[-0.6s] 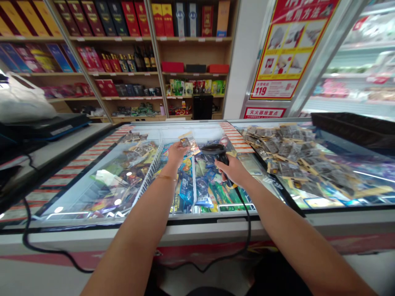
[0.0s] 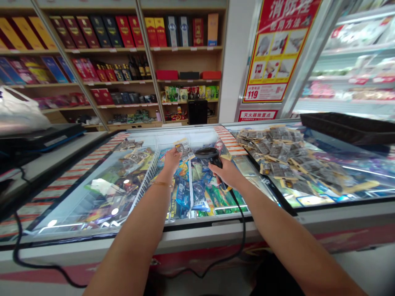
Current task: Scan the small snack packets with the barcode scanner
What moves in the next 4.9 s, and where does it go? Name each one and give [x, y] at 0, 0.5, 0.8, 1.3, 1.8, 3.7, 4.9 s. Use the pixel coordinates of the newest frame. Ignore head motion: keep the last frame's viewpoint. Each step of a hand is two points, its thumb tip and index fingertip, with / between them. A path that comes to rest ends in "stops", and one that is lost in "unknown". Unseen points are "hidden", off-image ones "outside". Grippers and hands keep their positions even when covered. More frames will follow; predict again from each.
black corded barcode scanner: [210, 156] [211, 156] [213, 155] [287, 132] [275, 132] [206, 155] [223, 146]
small clear and tan snack packet: [185, 150] [184, 150] [183, 147] [233, 130] hidden hidden hidden
left hand: [183, 154]/[184, 150] [183, 155]/[184, 151] [183, 153]/[183, 149] [235, 131]/[231, 128] [235, 131]/[232, 127] [177, 151]/[175, 149] [180, 146]/[176, 145]
right hand: [209, 166]/[212, 167] [208, 167]/[213, 168] [211, 162]/[214, 164] [277, 137]/[284, 141] [267, 137]/[272, 140] [205, 166]/[208, 166] [220, 153]/[224, 155]

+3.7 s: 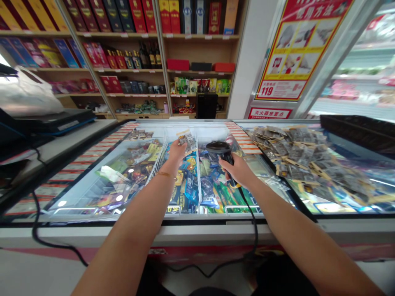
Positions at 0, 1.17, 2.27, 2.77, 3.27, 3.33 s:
black corded barcode scanner: [221, 150] [241, 142] [273, 131] [241, 140] [235, 145] [235, 144]
small bunch of snack packets: [141, 134] [141, 134] [141, 134] [143, 134] [149, 138] [150, 139]
left hand: [188, 144]/[186, 142] [191, 140]/[187, 138] [215, 124]/[212, 120] [151, 131]/[137, 127] [158, 136]/[146, 134] [159, 138]/[148, 135]
right hand: [219, 161]/[222, 162] [237, 149]/[240, 152] [266, 137]/[270, 140] [236, 148]/[240, 151] [234, 155]/[236, 155] [234, 155]/[236, 155]

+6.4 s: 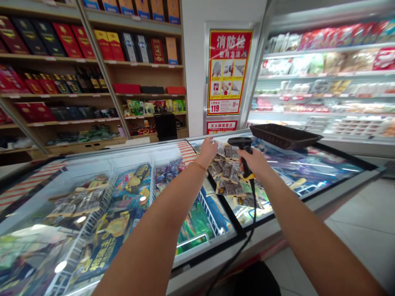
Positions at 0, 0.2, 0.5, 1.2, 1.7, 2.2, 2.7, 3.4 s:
black corded barcode scanner: [242, 146] [233, 151] [195, 161] [177, 175] [176, 176] [163, 187] [164, 187] [217, 158]
small clear and tan snack packet: hidden hidden hidden [89, 192] [146, 173] [147, 177] [146, 177] [179, 156]
right hand: [237, 152]/[241, 155] [227, 156]/[231, 159] [190, 168]/[195, 170] [173, 183]/[177, 184] [171, 186]/[176, 186] [162, 199]/[167, 199] [162, 199]/[167, 200] [211, 165]/[215, 168]

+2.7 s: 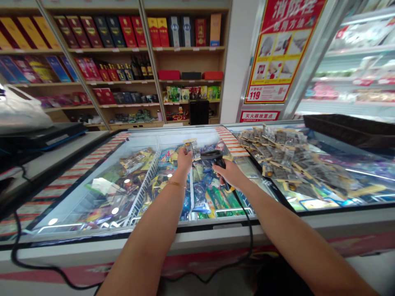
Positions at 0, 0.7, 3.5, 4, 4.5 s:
black corded barcode scanner: [214, 157] [274, 136] [214, 156] [214, 155] [239, 141]
small clear and tan snack packet: [191, 150] [225, 133] hidden hidden hidden
left hand: [191, 152]/[190, 150] [225, 135]/[218, 131] [191, 148]/[189, 147] [190, 148]/[189, 146] unknown
right hand: [213, 167]/[216, 168] [265, 142]/[270, 146] [212, 166]/[215, 167] [212, 166]/[216, 167] [235, 149]/[239, 152]

